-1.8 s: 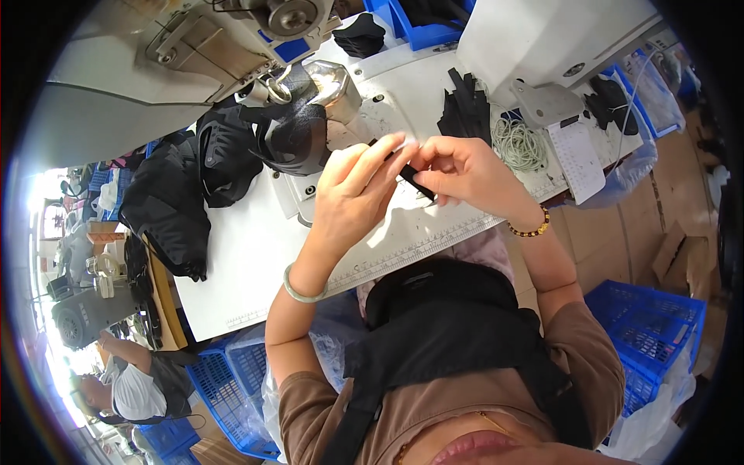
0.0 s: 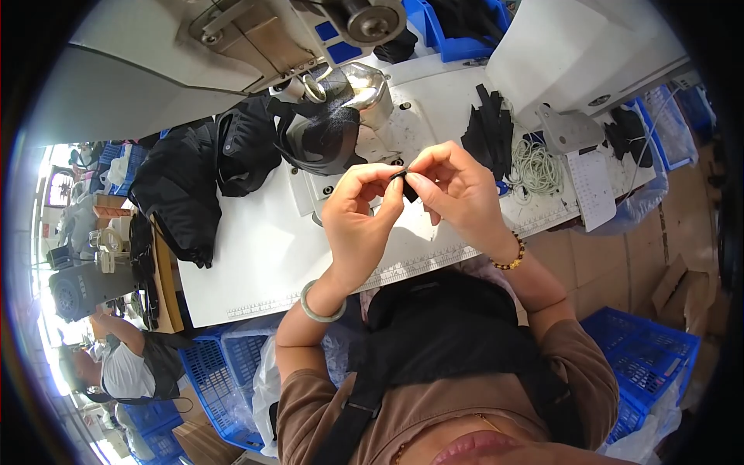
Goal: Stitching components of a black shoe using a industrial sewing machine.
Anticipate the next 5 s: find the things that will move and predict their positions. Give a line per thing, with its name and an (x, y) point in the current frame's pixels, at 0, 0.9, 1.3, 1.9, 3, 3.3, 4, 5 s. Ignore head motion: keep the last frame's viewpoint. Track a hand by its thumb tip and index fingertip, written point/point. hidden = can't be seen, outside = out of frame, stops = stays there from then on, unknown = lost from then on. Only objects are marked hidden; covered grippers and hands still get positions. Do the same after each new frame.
short black webbing strip: (407, 186) (402, 189) (377, 162) (335, 122) (340, 117) stops
black shoe upper: (316, 130) (316, 130) (316, 130) (334, 147) (325, 156) stops
left hand: (400, 186)/(396, 171) (377, 190)/(383, 193) (285, 162)/(293, 160) (320, 125)/(324, 133) (322, 120)/(325, 133) (326, 114)/(326, 118) (326, 116)/(328, 118) (321, 110)/(326, 120)
right hand: (412, 182)/(414, 172) (415, 204)/(404, 178) (374, 176)/(391, 152) (359, 150)/(356, 120) (357, 154)/(349, 124) (359, 148)/(348, 119) (363, 146)/(349, 116) (354, 154)/(351, 121)

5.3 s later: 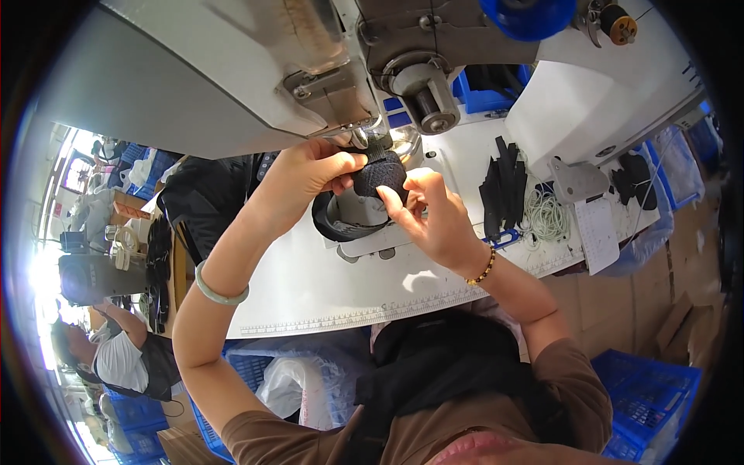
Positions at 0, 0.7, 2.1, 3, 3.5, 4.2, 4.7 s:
black shoe upper: (363, 192) (356, 193) (355, 189) (365, 204) (364, 211) (278, 262) (257, 276)
left hand: (358, 154)/(360, 163) (357, 151)/(361, 156) (351, 153)/(357, 155) (350, 151)/(355, 155) (350, 149)/(349, 158) (285, 316)/(302, 315) (302, 262)/(310, 253)
right hand: (384, 201)/(404, 183) (385, 196)/(381, 159) (382, 195)/(379, 154) (390, 192)/(412, 170) (410, 179)/(419, 165) (310, 231)/(309, 219) (319, 264)/(297, 270)

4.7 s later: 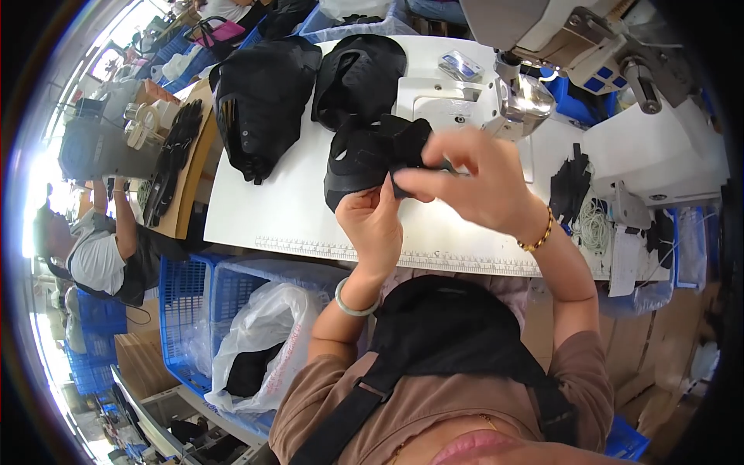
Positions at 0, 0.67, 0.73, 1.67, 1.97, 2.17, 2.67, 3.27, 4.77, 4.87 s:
black shoe upper: (372, 157) (368, 172) (364, 187) (265, 92) stops
black shoe upper: (358, 79) (358, 79) (358, 79) (359, 78) (364, 97) (371, 99) (398, 91) (461, 110) (476, 110) (476, 110)
left hand: (392, 173)/(403, 167) (339, 197)/(360, 177) (303, 190)/(315, 173) (345, 128)/(342, 115) (375, 111)/(376, 103) (358, 97)/(357, 92) (372, 120)/(369, 109) (420, 73)/(420, 64) (496, 235)/(516, 226) (507, 215)/(531, 207)
right hand: (423, 178)/(408, 172) (409, 238)/(401, 224) (393, 263)/(380, 250) (369, 219)/(356, 201) (406, 169)/(404, 141) (393, 187)/(396, 157) (430, 162)/(433, 155) (502, 131)/(494, 132) (544, 213)/(552, 209) (544, 210)/(552, 208)

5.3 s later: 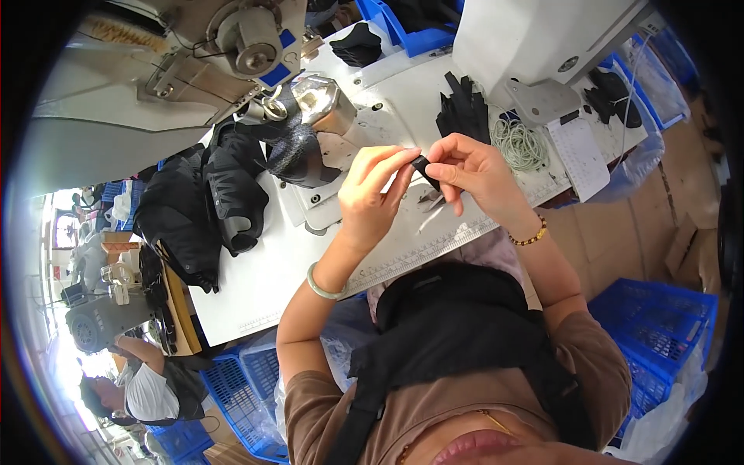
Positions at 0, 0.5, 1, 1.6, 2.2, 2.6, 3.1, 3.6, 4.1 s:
black shoe upper: (293, 144) (293, 144) (293, 144) (293, 144) (293, 144) (306, 169) (305, 164) (306, 165) (306, 171)
short black webbing strip: (424, 170) (396, 171) (382, 169) (382, 195) (329, 189) (300, 137) stops
left hand: (405, 166)/(412, 147) (391, 168)/(390, 154) (371, 168)/(376, 162) (365, 201)/(368, 203) (308, 201)/(312, 199) (282, 149)/(287, 153) (290, 142)/(291, 153) stops
right hand: (431, 171)/(428, 167) (401, 165)/(402, 160) (395, 177)/(401, 160) (402, 204)/(386, 184) (361, 192)/(355, 158) (334, 150)/(352, 136) (345, 164)/(316, 133) (339, 160)/(317, 136) (348, 170)/(313, 144)

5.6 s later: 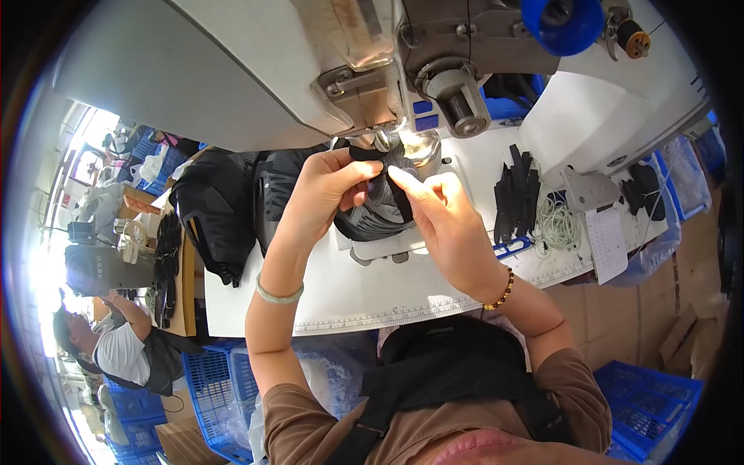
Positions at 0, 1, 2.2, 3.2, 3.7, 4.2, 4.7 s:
black shoe upper: (374, 202) (371, 203) (384, 207) (364, 233) (318, 254) (314, 258) (324, 258)
short black webbing strip: (387, 165) (386, 161) hidden hidden hidden hidden (345, 285)
left hand: (374, 162)/(372, 174) (374, 151)/(380, 157) (365, 145)/(370, 149) (355, 228)/(354, 222) (326, 304)/(343, 302) (336, 272)/(341, 259) (337, 278)/(339, 265)
right hand: (414, 212)/(399, 176) (411, 198)/(399, 169) (418, 185)/(432, 173) (374, 208)/(348, 186) (332, 231)/(340, 228) (355, 280)/(332, 283) (372, 290)/(345, 299)

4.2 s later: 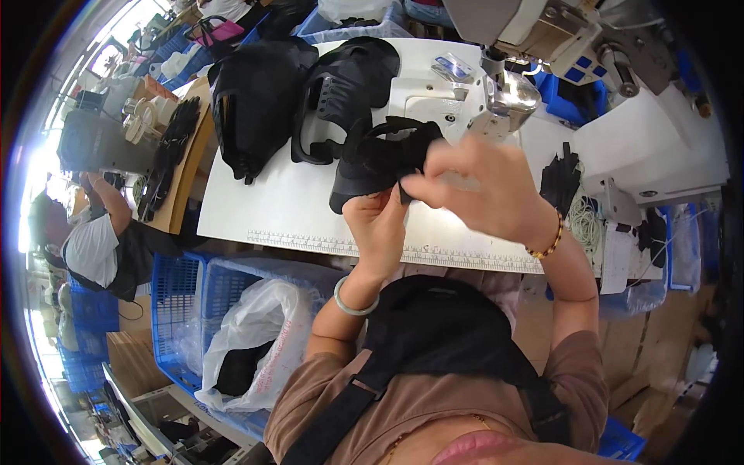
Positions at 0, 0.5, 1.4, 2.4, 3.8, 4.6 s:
black shoe upper: (379, 160) (389, 165) (382, 155) (387, 141) (395, 153) (383, 150)
left hand: (403, 181)/(411, 169) (402, 187)/(409, 174) (378, 162)/(410, 181) (384, 154)/(417, 165) (389, 168)/(395, 165) (384, 168)/(400, 161)
right hand: (433, 190)/(416, 182) (439, 208)/(419, 205) (442, 179)/(441, 155) (444, 172)/(433, 147) (439, 189)/(430, 186) (426, 160)/(439, 153)

